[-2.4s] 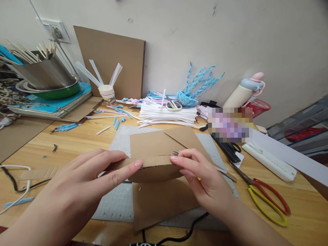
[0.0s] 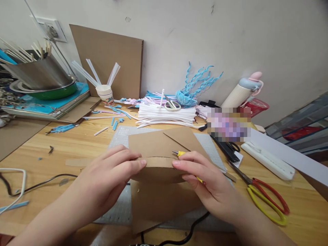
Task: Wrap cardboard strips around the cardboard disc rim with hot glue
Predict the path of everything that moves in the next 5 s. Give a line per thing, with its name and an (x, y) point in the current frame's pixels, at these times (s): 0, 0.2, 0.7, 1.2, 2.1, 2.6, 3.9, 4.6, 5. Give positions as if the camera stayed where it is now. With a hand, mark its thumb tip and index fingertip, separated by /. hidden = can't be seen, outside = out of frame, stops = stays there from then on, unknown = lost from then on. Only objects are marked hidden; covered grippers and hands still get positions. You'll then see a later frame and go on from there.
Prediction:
cardboard disc with rim strip: (158, 169) (158, 168) (163, 170) (164, 170) (160, 169) (163, 183) (161, 185) (161, 185) (161, 182)
left hand: (125, 167)/(144, 166) (124, 168)/(146, 167) (129, 166)/(157, 167) (127, 169)/(161, 166) (138, 175)/(141, 160) (133, 192)/(141, 174) (131, 187)/(140, 176) (133, 187)/(141, 177) (141, 182)/(146, 174)
right hand: (188, 175)/(170, 166) (185, 175)/(171, 169) (189, 178)/(173, 172) (187, 178)/(166, 169) (179, 178)/(172, 165) (177, 192)/(176, 181) (175, 192)/(174, 182) (175, 194)/(175, 182) (176, 190)/(177, 180)

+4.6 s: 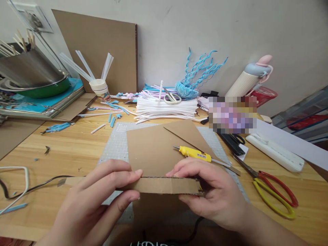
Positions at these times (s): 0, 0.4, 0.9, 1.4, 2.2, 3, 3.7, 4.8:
cardboard disc with rim strip: (161, 185) (161, 182) (162, 182) (157, 182) (160, 157) (162, 160) (160, 161) (153, 156)
left hand: (130, 188)/(138, 178) (139, 183)/(143, 175) (138, 182)/(143, 176) (132, 184)/(138, 178) (155, 147)/(154, 144) (157, 153)/(155, 151) (154, 154)/(153, 151) (140, 144)/(139, 140)
right hand: (176, 194)/(176, 182) (177, 190)/(178, 180) (178, 190)/(178, 181) (174, 193)/(173, 164) (201, 173)/(181, 153) (202, 185)/(177, 160) (198, 188)/(170, 156) (197, 182)/(178, 168)

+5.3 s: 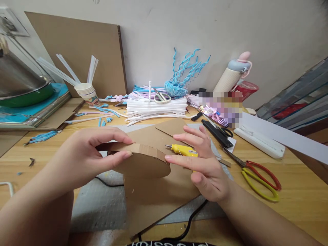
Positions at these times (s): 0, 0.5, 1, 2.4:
left hand: (130, 148)/(130, 146) (130, 151)/(134, 148) (132, 154)/(134, 151) (125, 153)/(128, 151)
right hand: (190, 178)/(164, 161) (185, 178)/(160, 160) (185, 186)/(158, 161) (189, 189)/(166, 170)

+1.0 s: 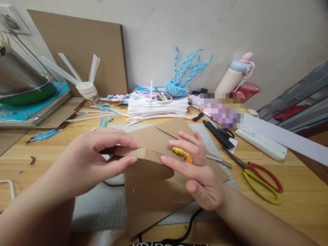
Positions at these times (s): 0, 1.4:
left hand: (133, 153)/(136, 151) (126, 153)/(130, 151)
right hand: (187, 187)/(160, 161) (191, 190)/(168, 171)

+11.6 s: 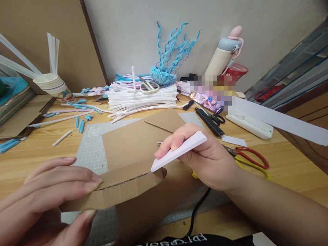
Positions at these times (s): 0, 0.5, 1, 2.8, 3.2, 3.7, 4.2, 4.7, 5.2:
cardboard disc with rim strip: hidden hidden (126, 190) hidden (116, 195) (119, 193) (120, 191) (118, 187) (117, 184)
folded white paper: (179, 151) (181, 145) (156, 138) hidden hidden (174, 204) (179, 196) (179, 190) (181, 181)
right hand: (176, 153)/(176, 154) (177, 145)/(173, 152) (152, 144)/(151, 133) unknown

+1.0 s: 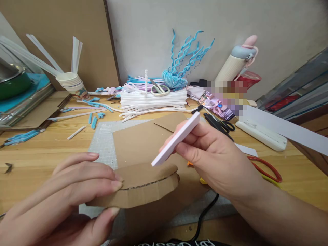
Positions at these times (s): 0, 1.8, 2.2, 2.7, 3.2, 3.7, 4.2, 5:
cardboard disc with rim strip: (138, 187) hidden (134, 191) (134, 190) (134, 187) (132, 184) (130, 181) (138, 182)
folded white paper: (176, 139) hidden hidden (200, 204) (203, 197) (203, 191) (202, 183) (203, 128)

